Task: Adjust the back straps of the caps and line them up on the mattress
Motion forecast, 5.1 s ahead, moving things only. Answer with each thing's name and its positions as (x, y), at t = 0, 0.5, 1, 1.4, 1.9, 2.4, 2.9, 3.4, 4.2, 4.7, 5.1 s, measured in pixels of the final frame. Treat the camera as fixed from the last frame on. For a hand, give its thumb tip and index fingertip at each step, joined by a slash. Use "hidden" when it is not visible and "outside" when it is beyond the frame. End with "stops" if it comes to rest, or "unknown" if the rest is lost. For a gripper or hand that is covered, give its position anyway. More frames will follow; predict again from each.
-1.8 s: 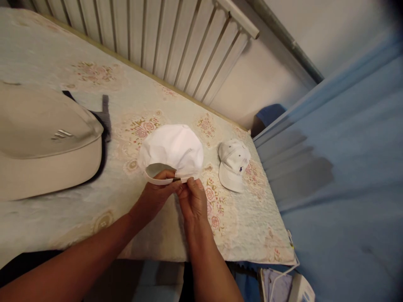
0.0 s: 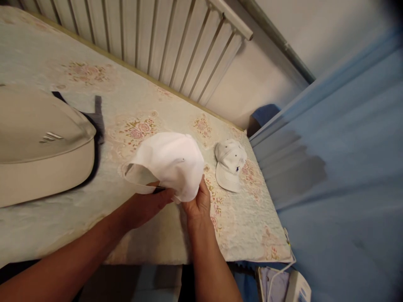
white cap with black CK logo: (169, 163) (179, 157) (173, 156) (175, 155) (180, 165) (180, 179) (173, 175) (188, 167) (185, 163) (180, 165) (168, 150)
left hand: (175, 189)/(177, 181) (157, 162)/(162, 153) (163, 166)/(173, 159) (150, 153)/(161, 148) (159, 162)/(170, 159) (159, 163)/(174, 164) (151, 160)/(165, 158) (166, 179)/(175, 164) (160, 174)/(167, 159) (157, 167)/(160, 153) (148, 158)/(154, 145)
right hand: (201, 171)/(194, 165) (209, 174)/(211, 166) (198, 176)/(203, 163) (220, 175)/(209, 165) (225, 176)/(204, 166) (207, 176)/(207, 169) (199, 177)/(196, 170) (210, 172)/(202, 166) (197, 177)/(199, 164) (201, 180)/(197, 169) (189, 181)/(188, 167)

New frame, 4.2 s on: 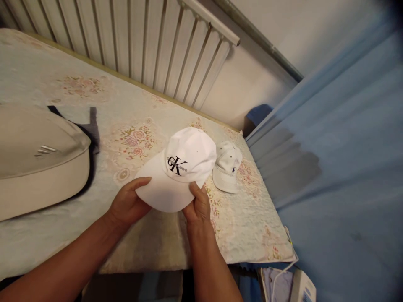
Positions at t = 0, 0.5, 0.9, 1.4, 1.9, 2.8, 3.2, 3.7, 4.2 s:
white cap with black CK logo: (179, 168) (174, 170) (161, 155) (192, 140) (194, 149) (194, 155) (194, 156) (192, 161) (192, 161)
left hand: (155, 180)/(161, 165) (151, 174)/(155, 159) (142, 165)/(148, 152) (150, 172)/(157, 165) (152, 175)/(156, 170) (154, 178)/(157, 174) (155, 179)/(156, 176) (149, 182)/(149, 180) (135, 182)/(134, 181)
right hand: (191, 181)/(193, 168) (195, 183)/(191, 173) (183, 185)/(182, 172) (200, 167)/(202, 161) (201, 165)/(202, 162) (202, 173)/(203, 172) (201, 178)/(204, 177) (200, 188)/(203, 185) (188, 193)/(188, 189)

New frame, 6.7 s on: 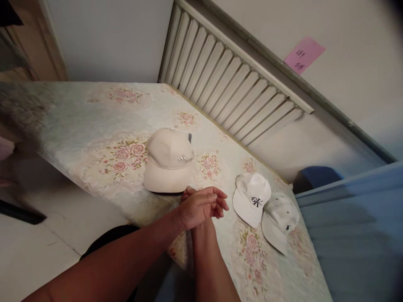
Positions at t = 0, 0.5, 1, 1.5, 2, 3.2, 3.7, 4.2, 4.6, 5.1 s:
beige cap with three-stripe logo: (169, 159) (194, 165) (223, 172) (259, 181) (241, 192) (235, 193) (236, 194) (235, 193) stops
left hand: (217, 197)/(223, 198) (215, 195)/(223, 197) (223, 206)/(227, 213) (230, 199)/(228, 204) (238, 200)/(239, 193) (231, 188)/(234, 187) (233, 192)/(236, 188) (232, 192)/(235, 189) (231, 192)/(234, 188) (230, 191)/(233, 186)

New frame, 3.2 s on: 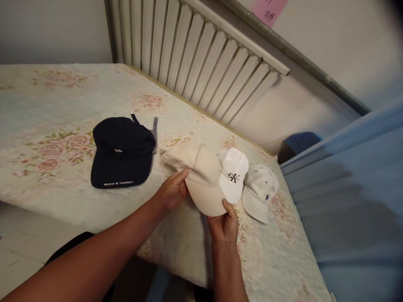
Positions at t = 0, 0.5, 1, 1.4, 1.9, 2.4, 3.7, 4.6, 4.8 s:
beige cap with three-stripe logo: (199, 174) (200, 174) (199, 174) (198, 173) (198, 173) (203, 173) (215, 190) stops
left hand: (191, 169)/(198, 167) (194, 172)/(199, 168) (194, 173)/(199, 169) (194, 173)/(198, 169) (192, 172)/(197, 167) (195, 175)/(199, 169) (192, 173)/(200, 169) (201, 188)/(205, 193) (202, 189)/(205, 195)
right hand: (223, 198)/(224, 185) (225, 198)/(225, 185) (218, 200)/(221, 187) (217, 200)/(219, 186) (217, 200)/(218, 186) (221, 203)/(218, 184) (216, 198)/(222, 187) (214, 198)/(211, 195) (214, 198)/(210, 196)

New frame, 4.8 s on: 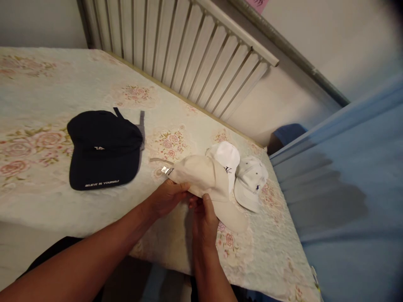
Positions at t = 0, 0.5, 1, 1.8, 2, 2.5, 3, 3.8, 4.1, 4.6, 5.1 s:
right hand: (205, 193)/(202, 191) (204, 193)/(200, 193) (203, 193)/(200, 194) (202, 193)/(199, 196) (202, 193)/(199, 195) (201, 194)/(197, 198) (201, 193)/(197, 196) (200, 194)/(195, 197) (199, 194)/(195, 198) stops

